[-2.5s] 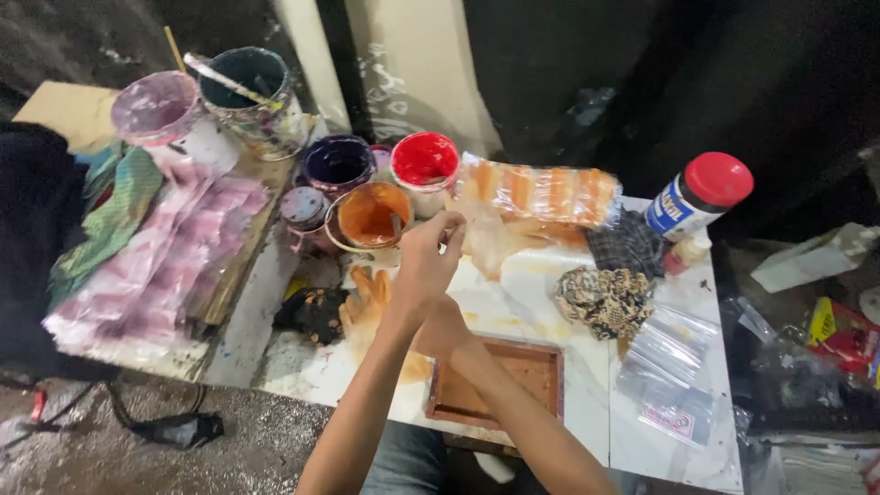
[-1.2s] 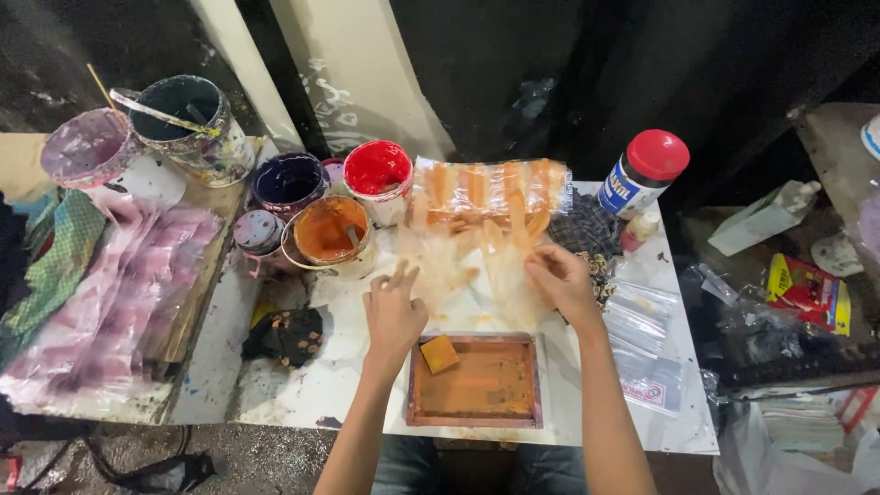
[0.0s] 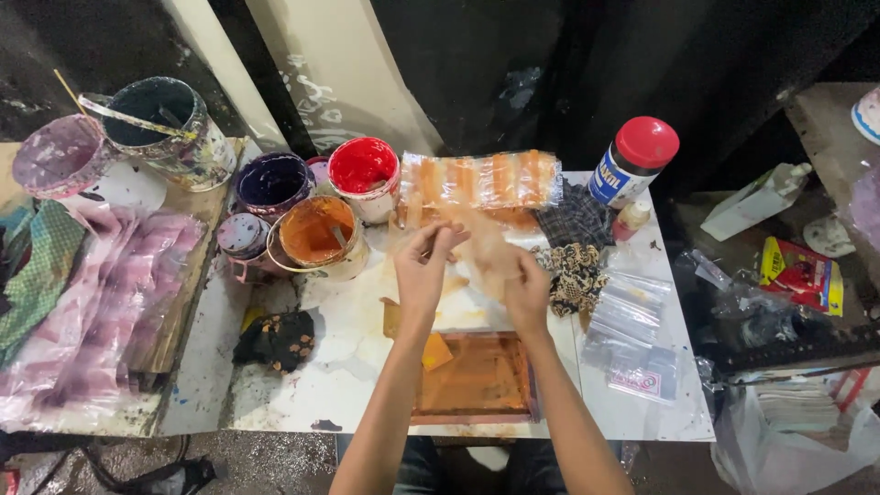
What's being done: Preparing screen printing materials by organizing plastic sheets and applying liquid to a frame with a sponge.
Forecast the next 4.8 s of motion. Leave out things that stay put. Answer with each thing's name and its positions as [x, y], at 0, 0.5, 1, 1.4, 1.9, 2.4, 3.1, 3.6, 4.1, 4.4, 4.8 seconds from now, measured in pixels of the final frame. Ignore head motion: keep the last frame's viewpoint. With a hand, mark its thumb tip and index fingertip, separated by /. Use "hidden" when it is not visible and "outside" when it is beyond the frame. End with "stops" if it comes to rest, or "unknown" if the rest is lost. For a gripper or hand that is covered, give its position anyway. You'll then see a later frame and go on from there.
translucent orange-stained glove: [487, 250] [490, 239] [480, 246] [500, 253] [487, 250] [497, 239] [508, 232] [484, 226] [460, 228] [469, 231] [475, 221]
left hand: [451, 227]/[451, 221] [472, 251]/[471, 253] [451, 233]/[454, 243] [424, 224]/[426, 231] [463, 238]/[460, 242] [484, 238]/[474, 245] [479, 203]/[483, 218] [456, 192]/[461, 204] [441, 200]/[444, 206] [448, 199]/[449, 211] [457, 193]/[457, 204]
right hand: [512, 266]/[503, 247] [513, 253]/[507, 249] [487, 260]/[526, 226] [539, 248]/[531, 241] [526, 249]/[517, 251] [532, 236]/[522, 234] [526, 221]/[518, 224] [500, 223]/[494, 220] [488, 219]/[482, 223] [499, 221]/[492, 221] [506, 210]/[499, 213]

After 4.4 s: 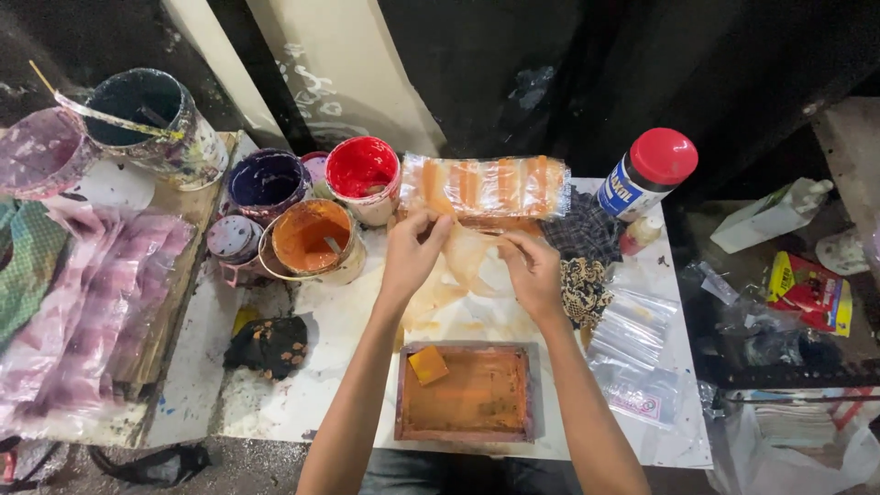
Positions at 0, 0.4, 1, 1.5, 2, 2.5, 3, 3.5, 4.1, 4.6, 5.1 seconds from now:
translucent orange-stained glove: [469, 256] [477, 246] [463, 246] [463, 248] [470, 259] [477, 246] [490, 250] [488, 255] [515, 258] [535, 273] [551, 286]
left hand: [448, 217]/[449, 228] [458, 211]/[457, 222] [445, 215]/[446, 205] [443, 220]/[444, 217] [439, 212]/[442, 215] [489, 282]/[476, 267] [488, 278]/[492, 282] [496, 318]/[507, 320] [519, 325]/[520, 334] [539, 349]/[540, 355] [539, 356]/[540, 361]
right hand: [501, 241]/[493, 241] [509, 231]/[501, 233] [503, 236]/[492, 243] [497, 236]/[488, 233] [510, 256]/[491, 241] [502, 264]/[498, 253] [495, 292]/[481, 293] [501, 274]/[489, 268] [564, 235]/[521, 218] [625, 254]/[535, 184] [498, 241]/[530, 218]

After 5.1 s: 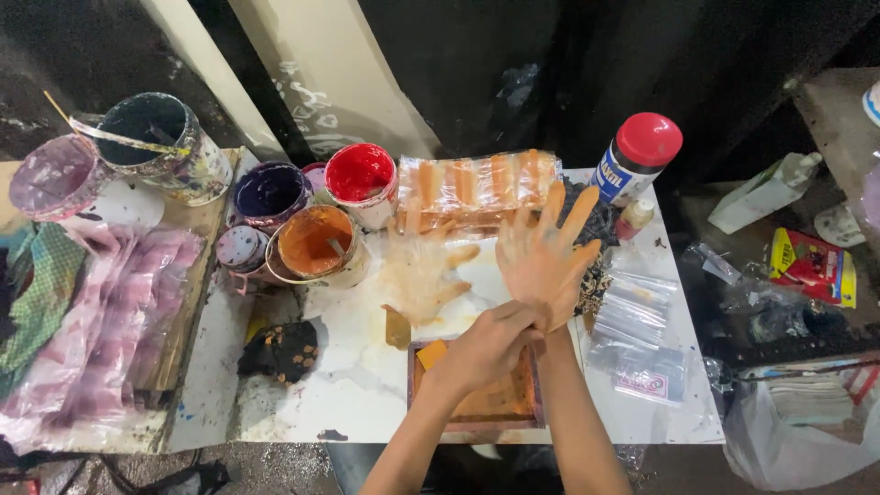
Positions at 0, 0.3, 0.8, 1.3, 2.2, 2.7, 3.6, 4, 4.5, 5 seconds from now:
translucent orange-stained glove: [542, 261] [537, 257] [519, 261] [531, 258] [490, 294] [514, 286] [582, 237] [588, 217] [555, 236] [549, 234]
translucent orange-stained glove: [421, 275] [421, 275] [421, 275] [421, 275] [440, 252] [457, 245] [545, 176] [544, 154] [501, 183] [484, 189]
left hand: [536, 330]/[538, 335] [520, 312]/[529, 308] [506, 320]/[516, 324] [468, 300]/[476, 292] [432, 265]/[432, 259] [466, 273]/[451, 252] [500, 189]/[504, 201] [493, 168]/[478, 156] [462, 197]/[449, 161] [433, 196]/[420, 166]
right hand: [487, 223]/[516, 199] [497, 224]/[525, 202] [574, 230]/[537, 186] [553, 197]/[535, 226] [443, 280]/[452, 266] [477, 260]/[472, 258] [560, 190]/[554, 194] [561, 177]/[567, 179] [531, 195]/[532, 199] [524, 190]/[525, 200]

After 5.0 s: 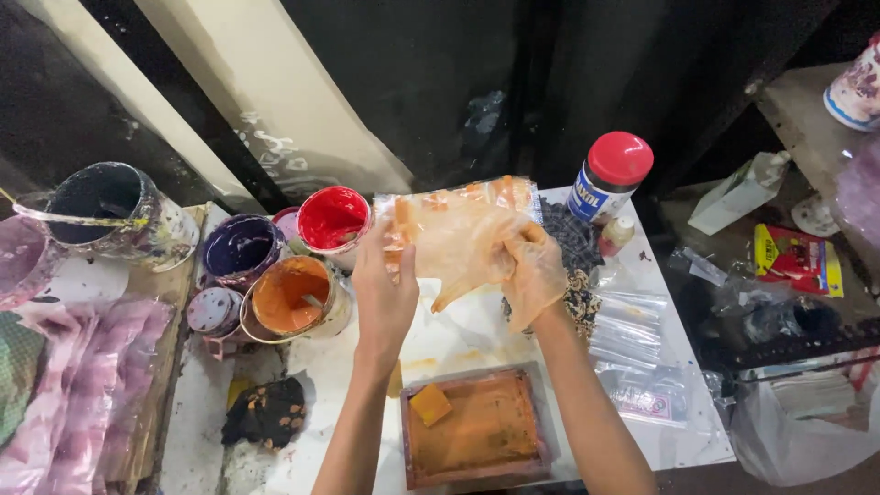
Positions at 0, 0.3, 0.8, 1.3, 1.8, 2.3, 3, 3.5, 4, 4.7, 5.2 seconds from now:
translucent orange-stained glove: [533, 272] [518, 290] [492, 347] [485, 346] [478, 365] [472, 365] [495, 365] [511, 329] [517, 337] [515, 318] [486, 350]
translucent orange-stained glove: [459, 245] [457, 267] [434, 297] [438, 272] [428, 288] [416, 285] [431, 282] [459, 280] [463, 282] [461, 294] [461, 276]
left hand: [409, 249]/[392, 220] [464, 280]/[434, 251] [436, 358]/[451, 368] [439, 301]/[446, 289] [394, 290]/[427, 273] [392, 283]/[409, 268] [454, 301]/[459, 298] [458, 309]/[475, 292] [455, 308]/[423, 295] [449, 324]/[421, 320] [443, 286]/[439, 269]
right hand: [503, 229]/[505, 240] [469, 261]/[473, 261] [456, 336]/[456, 319] [436, 330]/[433, 331] [434, 353]/[428, 343] [425, 371]/[425, 345] [456, 329]/[454, 323] [492, 295]/[488, 302] [502, 296]/[494, 320] [491, 290]/[491, 280] [460, 309]/[458, 317]

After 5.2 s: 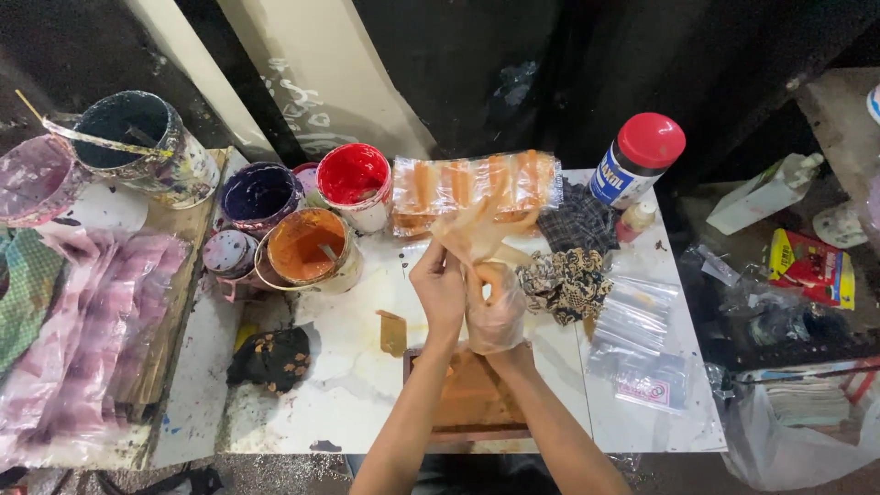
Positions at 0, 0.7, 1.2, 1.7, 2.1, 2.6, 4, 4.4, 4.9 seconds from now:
translucent orange-stained glove: [495, 308] [481, 314] [477, 312] [477, 305] [479, 294] [481, 301] [473, 291] [480, 294] [491, 255]
translucent orange-stained glove: [478, 231] [438, 230] [440, 232] [438, 225] [438, 214] [434, 223] [417, 207] [418, 215] [410, 199]
left hand: [456, 246]/[454, 228] [428, 228]/[445, 222] [405, 223]/[441, 212] [405, 227]/[437, 211] [405, 202]/[435, 186] [386, 207]/[420, 173] [418, 208]/[427, 170] [429, 194]/[382, 166] [461, 190]/[415, 144]
right hand: [473, 266]/[470, 273] [449, 279]/[449, 289] [439, 277]/[439, 278] [443, 278]/[442, 281] [440, 267]/[442, 266] [458, 281]/[444, 285] [444, 258]/[441, 258] [447, 262]/[448, 265] [442, 223]/[448, 226]

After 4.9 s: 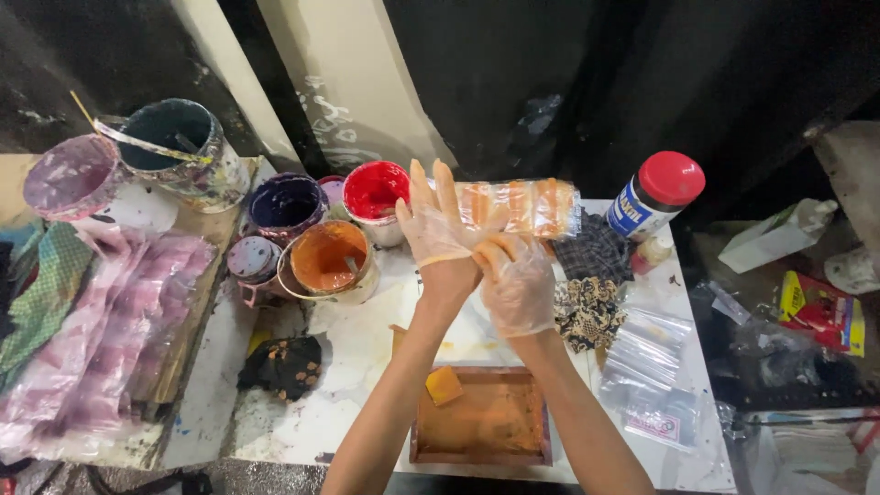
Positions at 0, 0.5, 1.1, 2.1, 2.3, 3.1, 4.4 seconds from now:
translucent orange-stained glove: [517, 285] [517, 314] [507, 328] [523, 314] [525, 302] stops
translucent orange-stained glove: [440, 224] [460, 240] [448, 254] [432, 277] [420, 288] stops
left hand: [490, 219]/[449, 172] [495, 220]/[432, 178] [469, 251]/[467, 212] [430, 233]/[436, 247] [431, 240]/[423, 277] [434, 266]/[444, 277] [429, 262]/[451, 292]
right hand: [471, 250]/[476, 253] [480, 275]/[488, 271] [472, 298]/[479, 283] [491, 294]/[493, 304] [506, 271]/[500, 295] [506, 270]/[502, 287] [519, 277]/[508, 292]

